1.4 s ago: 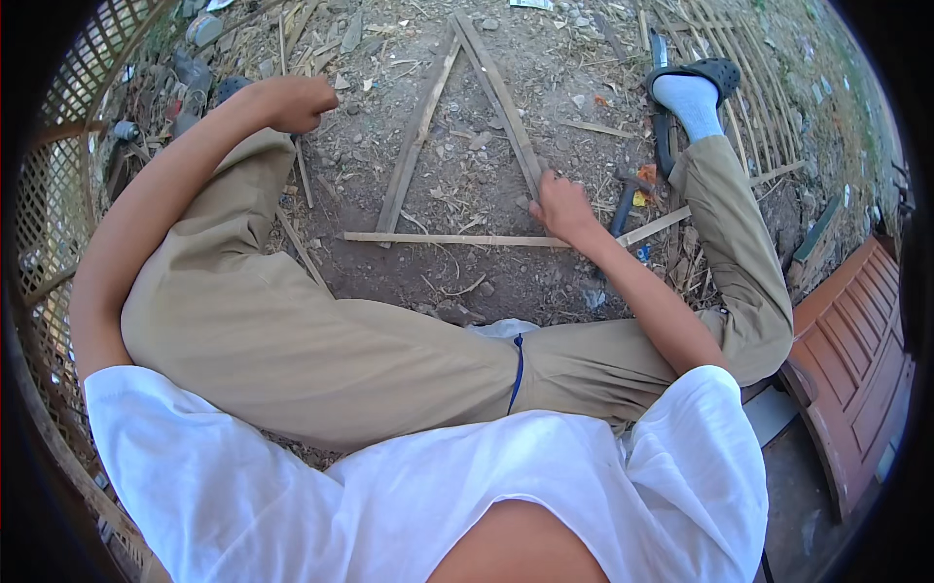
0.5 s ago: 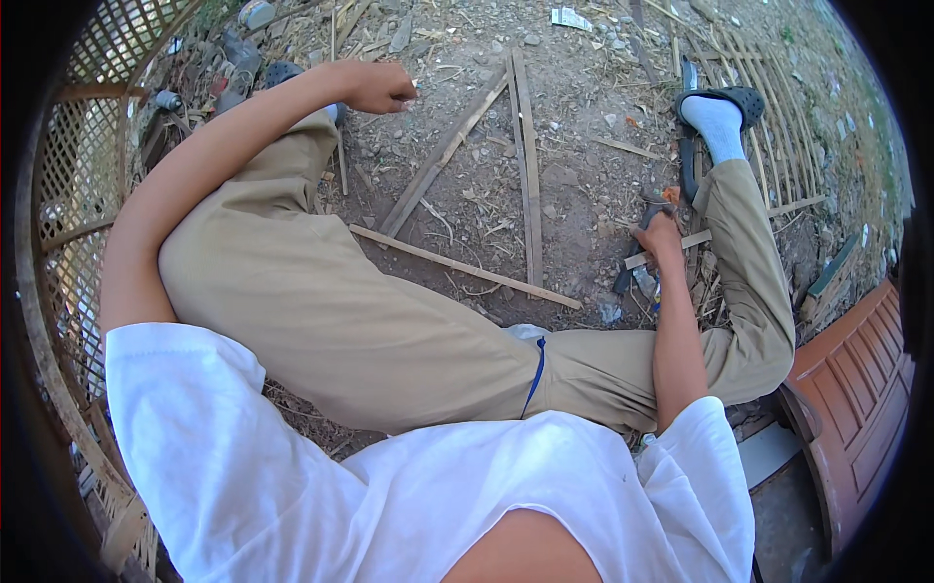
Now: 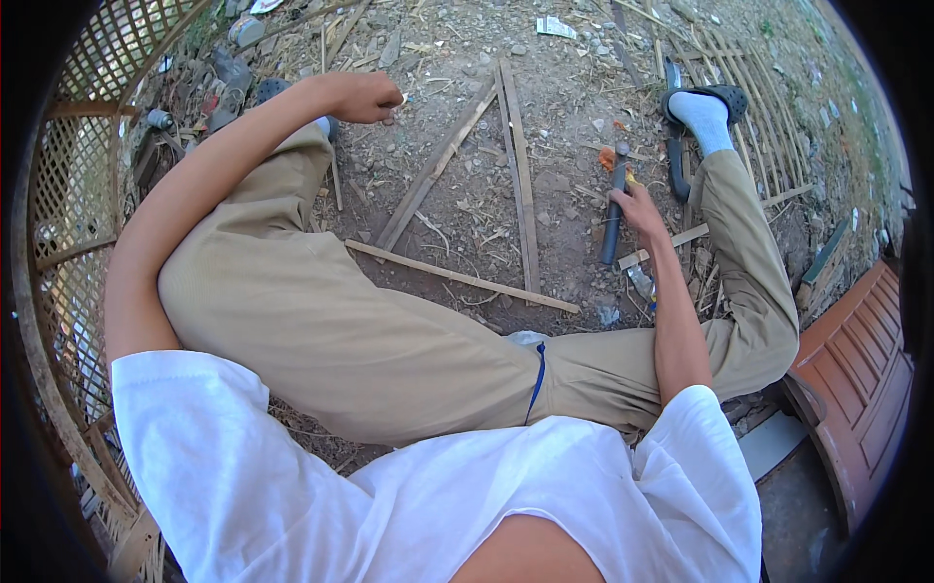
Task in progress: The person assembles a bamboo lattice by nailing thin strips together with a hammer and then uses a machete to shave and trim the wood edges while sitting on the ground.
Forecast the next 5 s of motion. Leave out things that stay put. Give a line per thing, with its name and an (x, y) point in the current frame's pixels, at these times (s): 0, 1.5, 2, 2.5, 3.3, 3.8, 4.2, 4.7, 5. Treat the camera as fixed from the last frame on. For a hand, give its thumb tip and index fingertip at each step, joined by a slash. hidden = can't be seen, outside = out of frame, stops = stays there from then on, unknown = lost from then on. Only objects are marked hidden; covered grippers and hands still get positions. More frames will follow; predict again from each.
hammer with dark handle: (616, 197) (558, 110) stops
left hand: (391, 114)/(377, 107) (436, 85)/(429, 87) (436, 79)/(425, 77) (455, 114)/(434, 112) (442, 181)/(439, 176) (431, 174)/(434, 172) (427, 182)/(426, 176) (447, 173)/(430, 171) (457, 167)/(432, 166)
right hand: (610, 192)/(612, 198) (583, 121)/(590, 112) (597, 125)/(598, 124) (595, 128)/(594, 128) (593, 129)/(601, 124) stops

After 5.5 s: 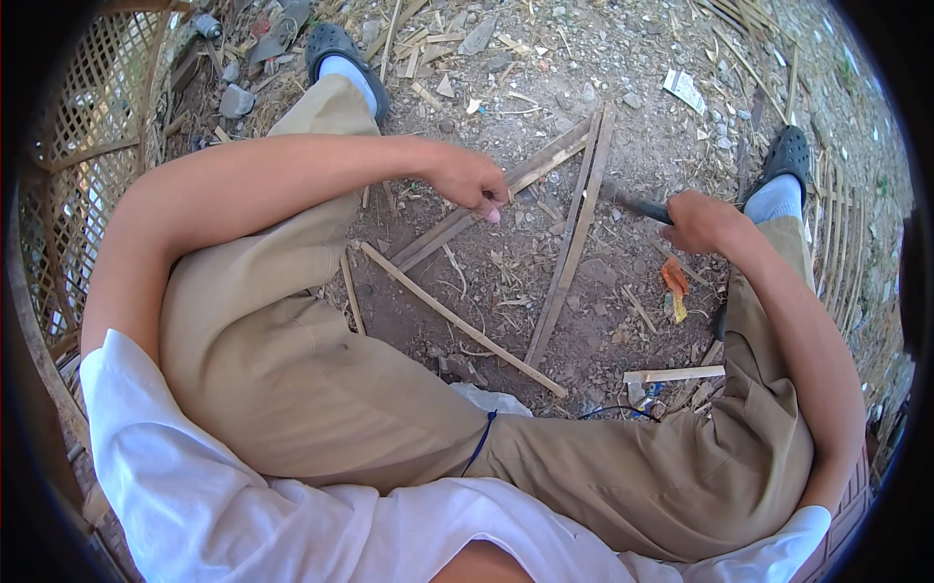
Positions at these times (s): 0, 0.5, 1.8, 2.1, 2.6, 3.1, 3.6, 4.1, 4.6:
hammer with dark handle: (647, 208) (650, 210) (643, 208) (646, 209) (642, 207) (637, 207) (650, 230) (650, 226) (643, 193)
small metal nail: hidden hidden hidden hidden hidden hidden (561, 92) (579, 132) (583, 134)
left hand: (498, 225)/(475, 208) (491, 226)/(475, 206) (475, 178)/(489, 184) (484, 180)/(489, 183) (506, 172)/(504, 173) (531, 180)/(520, 185) (569, 92)/(570, 99) (577, 129)/(579, 124) (582, 130)/(585, 125)
right hand: (670, 233)/(682, 227) (669, 234)/(682, 227) (663, 237)/(678, 229) (664, 236)/(677, 230) (669, 236)/(674, 228) (664, 235)/(671, 227) (680, 245)/(691, 246) (678, 248)/(692, 245) (689, 207)/(684, 191)

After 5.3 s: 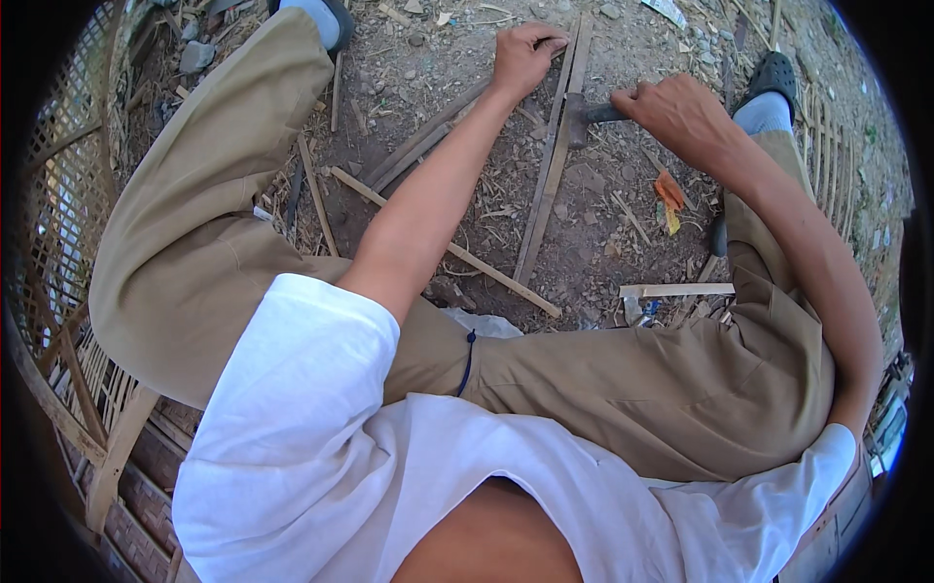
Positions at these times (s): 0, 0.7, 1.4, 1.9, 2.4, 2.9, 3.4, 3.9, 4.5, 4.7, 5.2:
hammer with dark handle: (603, 112) (593, 119) (587, 119) (586, 120) (587, 119) (609, 101) (636, 38) (632, 42) (618, 46) (621, 37) (612, 43)
small metal nail: (562, 42) (569, 37) (564, 20) (564, 20) (570, 26) (569, 29) (572, 29) (574, 30) (574, 35) hidden hidden
left hand: (563, 40)/(567, 35) (570, 36)/(570, 31) (562, 20)/(561, 13) (564, 20)/(555, 10) (570, 29)/(561, 20) (570, 32)/(555, 25) (573, 34)/(559, 29) (573, 34)/(559, 28) (574, 40)/(558, 25) (566, 41)/(548, 17) (567, 39)/(550, 24)
right hand: (641, 103)/(635, 97) (633, 115)/(624, 109) (632, 125)/(621, 114) (631, 127)/(618, 114) (631, 127)/(616, 115) (668, 121)/(652, 107) (646, 71)/(660, 76) (634, 66)/(648, 80) (627, 63)/(642, 72) stops

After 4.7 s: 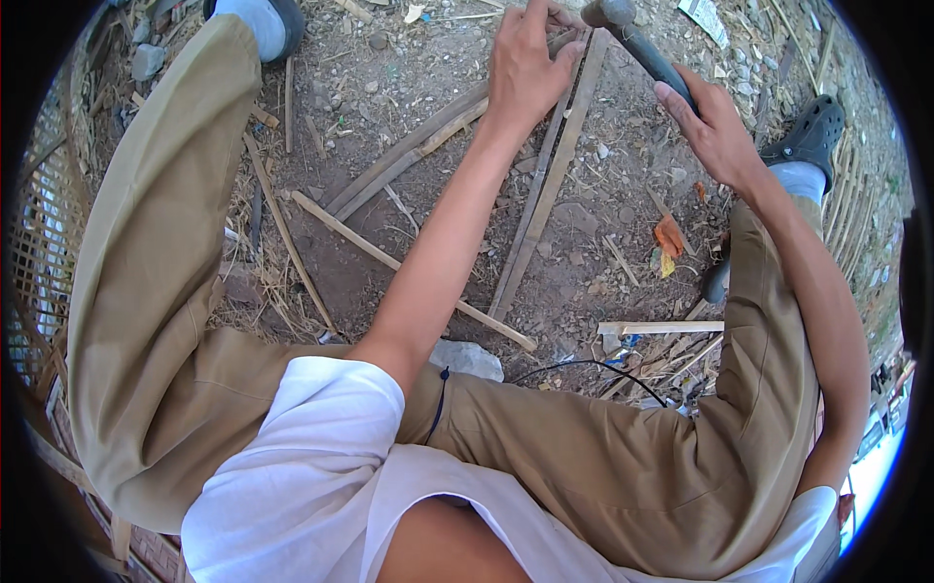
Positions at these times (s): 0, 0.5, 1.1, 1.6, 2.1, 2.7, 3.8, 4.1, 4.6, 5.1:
hammer with dark handle: (647, 54) (633, 58) (639, 41) (629, 54) (632, 40) (632, 43) (632, 44) (632, 47) (642, 56) (642, 50)
right hand: (655, 86)/(667, 89) (649, 84)/(665, 92) (653, 69)/(665, 81) (649, 79)/(670, 91) (654, 70)/(672, 80) (659, 68)/(677, 80) (661, 67)/(676, 79) (661, 67)/(675, 80) (669, 88)/(676, 85) (667, 81)/(680, 77)

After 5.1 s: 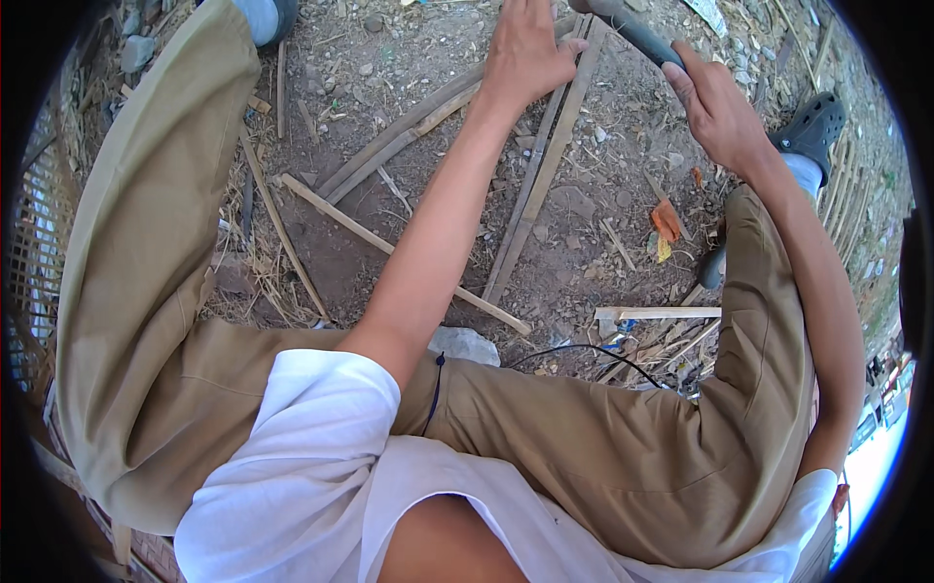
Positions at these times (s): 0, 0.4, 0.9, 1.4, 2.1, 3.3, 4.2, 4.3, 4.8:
hammer with dark handle: (641, 35) (631, 40) (650, 37) (644, 25) (598, 66) (594, 62) (597, 77) (605, 75) (606, 61)
left hand: (574, 37)/(552, 0) (570, 35)/outside (567, 30)/outside (579, 43)/(561, 24) (548, 105)/(577, 61) (532, 103)/(571, 61) stops
right hand: (666, 65)/(678, 62) (659, 63)/(678, 66) (669, 65)/(682, 69) (639, 73)/(661, 82) (585, 99)/(604, 110) (581, 103)/(604, 106) (583, 114)/(600, 121) (589, 104)/(603, 114) (592, 100)/(614, 106)

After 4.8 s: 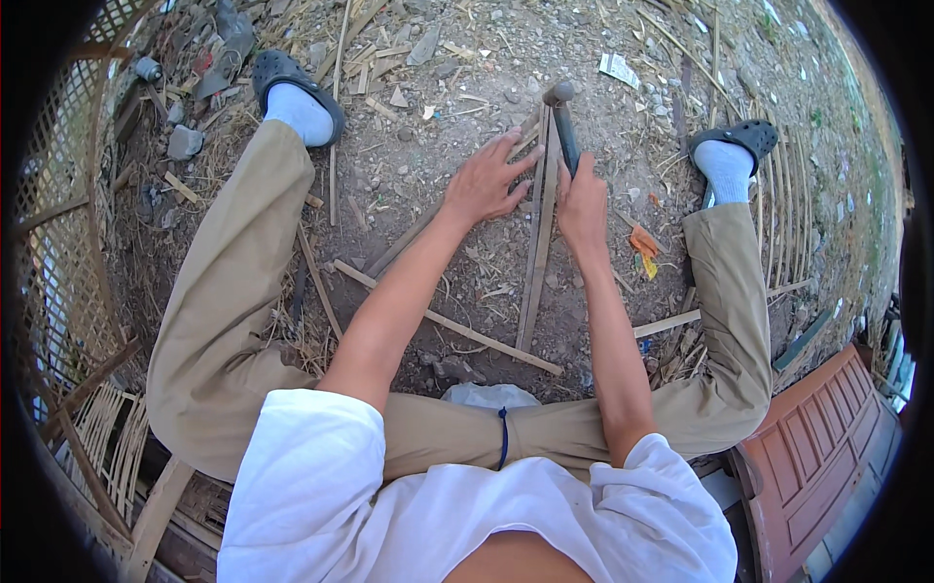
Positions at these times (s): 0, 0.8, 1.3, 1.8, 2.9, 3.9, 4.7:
hammer with dark handle: (566, 136) (559, 151) (601, 169) (606, 180) (664, 258) stops
triangular bamboo strip frame: (540, 226) (540, 226) (540, 226) (534, 217) (742, 159) (710, 105) (720, 72)
left hand: (527, 181)/(544, 147) (527, 180)/(542, 148) (513, 165)/(516, 130) (510, 148)/(501, 126) (687, 79)/(669, 49) outside outside
right hand: (564, 165)/(579, 166) (557, 177)/(572, 175) (597, 195)/(607, 203) (610, 199)/(631, 190) (710, 92)/(737, 60) outside outside

